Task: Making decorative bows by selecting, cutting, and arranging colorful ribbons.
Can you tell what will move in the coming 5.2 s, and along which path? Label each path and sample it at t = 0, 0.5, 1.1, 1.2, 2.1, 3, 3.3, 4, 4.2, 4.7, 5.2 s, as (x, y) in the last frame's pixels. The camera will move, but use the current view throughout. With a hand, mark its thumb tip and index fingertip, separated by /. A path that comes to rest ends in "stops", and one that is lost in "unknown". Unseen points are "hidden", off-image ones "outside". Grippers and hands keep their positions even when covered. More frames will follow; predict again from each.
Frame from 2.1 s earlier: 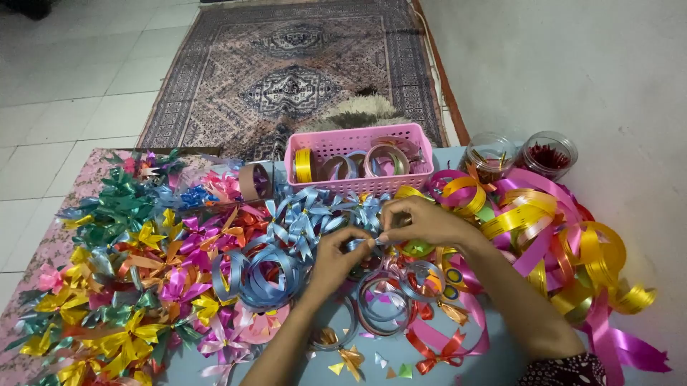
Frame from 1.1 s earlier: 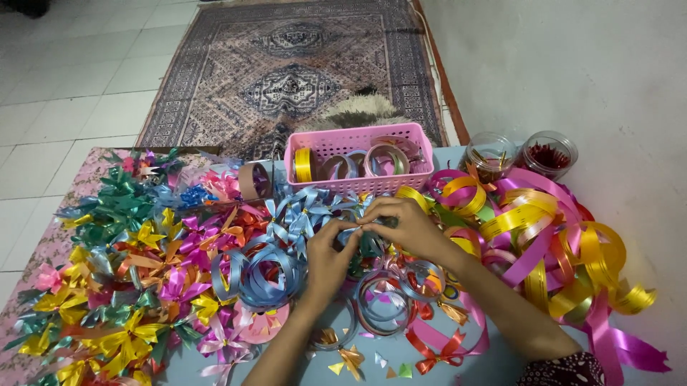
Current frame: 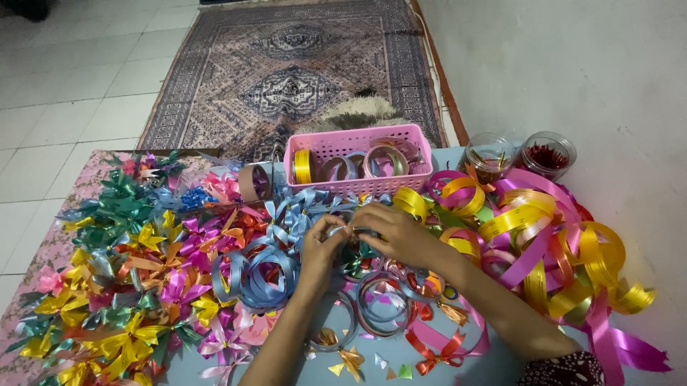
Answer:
light blue ribbon bow: (350, 228) (351, 225) (351, 225) (351, 226) (346, 228) (352, 228) (348, 225) (361, 228) (367, 228) (358, 220) (352, 224)
left hand: (350, 228)/(346, 227) (352, 226)/(351, 222) (354, 230)/(352, 224) (354, 230)/(353, 223) (357, 231)/(348, 220) (351, 226)/(347, 233) (366, 239)/(363, 242) (356, 231)/(347, 213) (370, 243)/(366, 236) (356, 231)/(356, 231) (345, 223)/(345, 221)
right hand: (361, 236)/(353, 229) (360, 230)/(351, 228) (361, 226)/(357, 221) (361, 226)/(354, 223) (356, 229)/(355, 223) (360, 227)/(360, 221) (355, 233)/(357, 231) (380, 232)/(368, 220) (383, 235)/(369, 214) (372, 234)/(368, 225) (362, 234)/(361, 230)

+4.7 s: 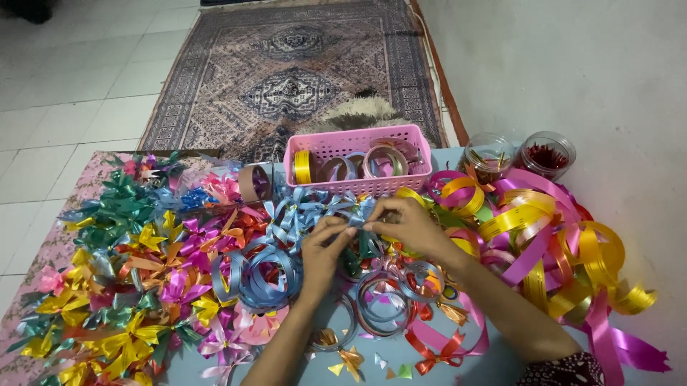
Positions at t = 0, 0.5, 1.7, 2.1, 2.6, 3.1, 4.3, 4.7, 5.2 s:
light blue ribbon bow: (357, 220) (353, 223) (353, 225) (359, 224) (362, 221) (363, 223) (350, 208) stops
light blue ribbon strip: (422, 281) (422, 281) (422, 281) (422, 281) (422, 281) (422, 281) (422, 281) (422, 281) (402, 277)
left hand: (355, 230)/(356, 230) (345, 223)/(345, 220) (343, 224)/(340, 224) (351, 228)/(348, 229) (360, 231)/(355, 229) (359, 233)/(355, 236) (344, 228)/(333, 210) (351, 234)/(357, 225) (359, 236)/(369, 229)
right hand: (372, 233)/(368, 225) (362, 233)/(361, 229) (358, 236)/(367, 237) (368, 236)/(368, 230) (375, 228)/(370, 222) (378, 230)/(374, 224) (373, 218)/(364, 203) (383, 210)/(374, 201) (406, 296)/(418, 284)

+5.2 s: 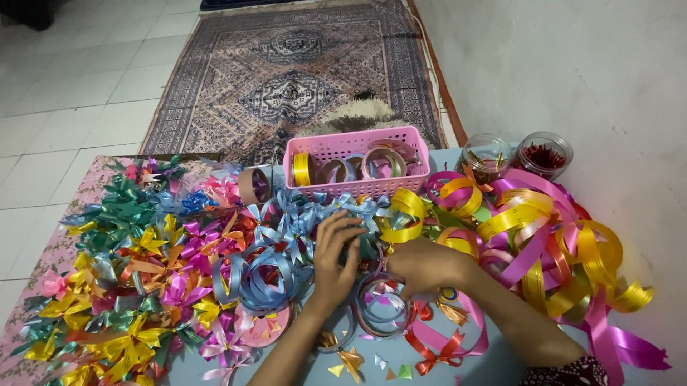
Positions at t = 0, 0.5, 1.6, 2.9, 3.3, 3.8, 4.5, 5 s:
light blue ribbon strip: (399, 277) (379, 239) (385, 237) (375, 235) (364, 222) (364, 225) (371, 238) (371, 237)
left hand: (356, 236)/(367, 230) (384, 258)/(376, 229) (365, 244)/(368, 243) (356, 229)/(340, 230) (368, 235)/(353, 237) (367, 239)/(358, 233) (369, 240)/(359, 247) (373, 238)/(361, 246)
right hand: (405, 296)/(417, 284) (387, 228)/(380, 225) (408, 233)/(409, 243) (388, 234)/(381, 229) (375, 233)/(378, 229) (376, 239)/(376, 232) stops

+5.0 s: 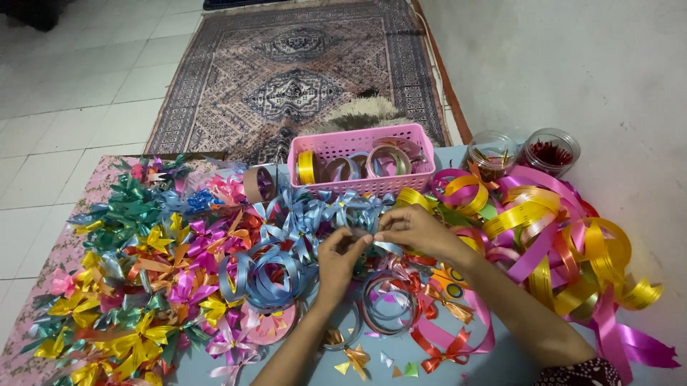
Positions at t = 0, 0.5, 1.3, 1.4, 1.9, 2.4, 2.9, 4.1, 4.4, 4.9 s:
right hand: (380, 239)/(377, 235) (379, 234)/(377, 232) (376, 235)/(377, 236) (377, 227)/(378, 228) (379, 246)/(380, 249) (377, 241)/(376, 235) (377, 240)/(374, 234) (380, 239)/(377, 232) (379, 241)/(377, 231) (383, 244)/(380, 239)

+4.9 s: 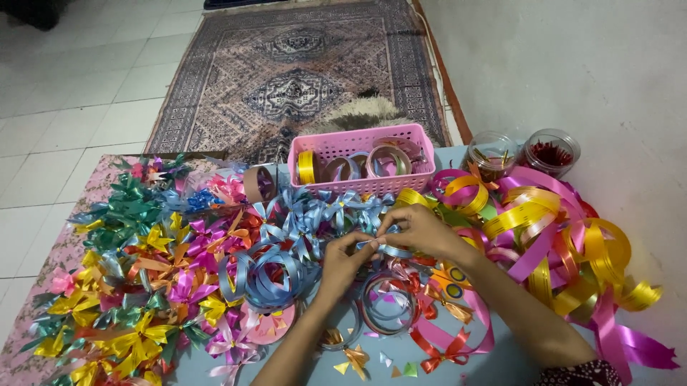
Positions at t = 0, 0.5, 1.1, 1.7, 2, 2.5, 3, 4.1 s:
light blue ribbon strip: (381, 244) (382, 242) (376, 232) (377, 235) (378, 234) (377, 235) (376, 232) (370, 231)
left hand: (377, 245)/(376, 242) (375, 244)/(373, 242) (371, 242)/(371, 241) (371, 242)/(371, 241) (372, 241)/(372, 241) (369, 242)/(369, 241) (369, 240)/(369, 240) (361, 238)/(361, 236)
right hand: (383, 244)/(380, 238) (380, 239)/(377, 234) (391, 217)/(385, 212) (494, 143)/(492, 141) (478, 165)/(480, 165) (480, 159)/(479, 146) (488, 151)/(487, 152) (401, 244)/(397, 236)

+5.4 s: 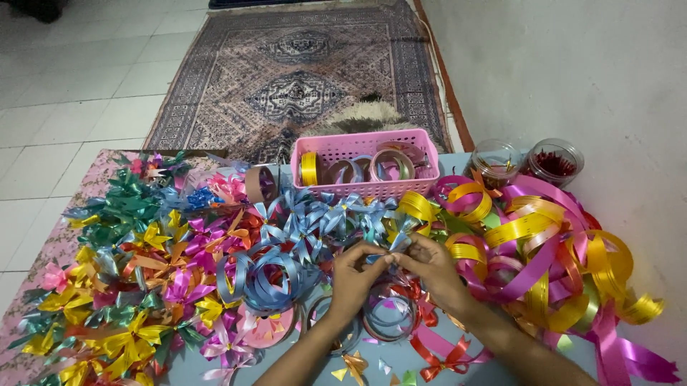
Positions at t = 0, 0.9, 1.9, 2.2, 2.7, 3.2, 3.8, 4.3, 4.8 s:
light blue ribbon strip: (395, 246) (394, 253) (400, 261) (397, 261) (386, 248) (371, 230) (387, 242) (389, 257) (389, 256)
gold twist tie: (390, 255) (387, 256) (386, 259) (385, 260) (381, 250) (362, 235) (379, 246) (389, 255) (388, 251)
left hand: (391, 259)/(387, 255) (385, 259)/(382, 256) (388, 266)/(384, 263) (385, 266)/(380, 262) (378, 253)/(375, 253) (363, 237)/(361, 241) (377, 249)/(375, 249) (389, 258)/(390, 257) (391, 264)/(393, 267)
right hand: (390, 260)/(392, 246) (405, 249)/(399, 245) (392, 267)/(390, 256) (396, 261)/(391, 254) (396, 261)/(395, 242) (398, 259)/(402, 266) (396, 257)/(400, 236) (394, 258)/(393, 254) (393, 259)/(390, 255)

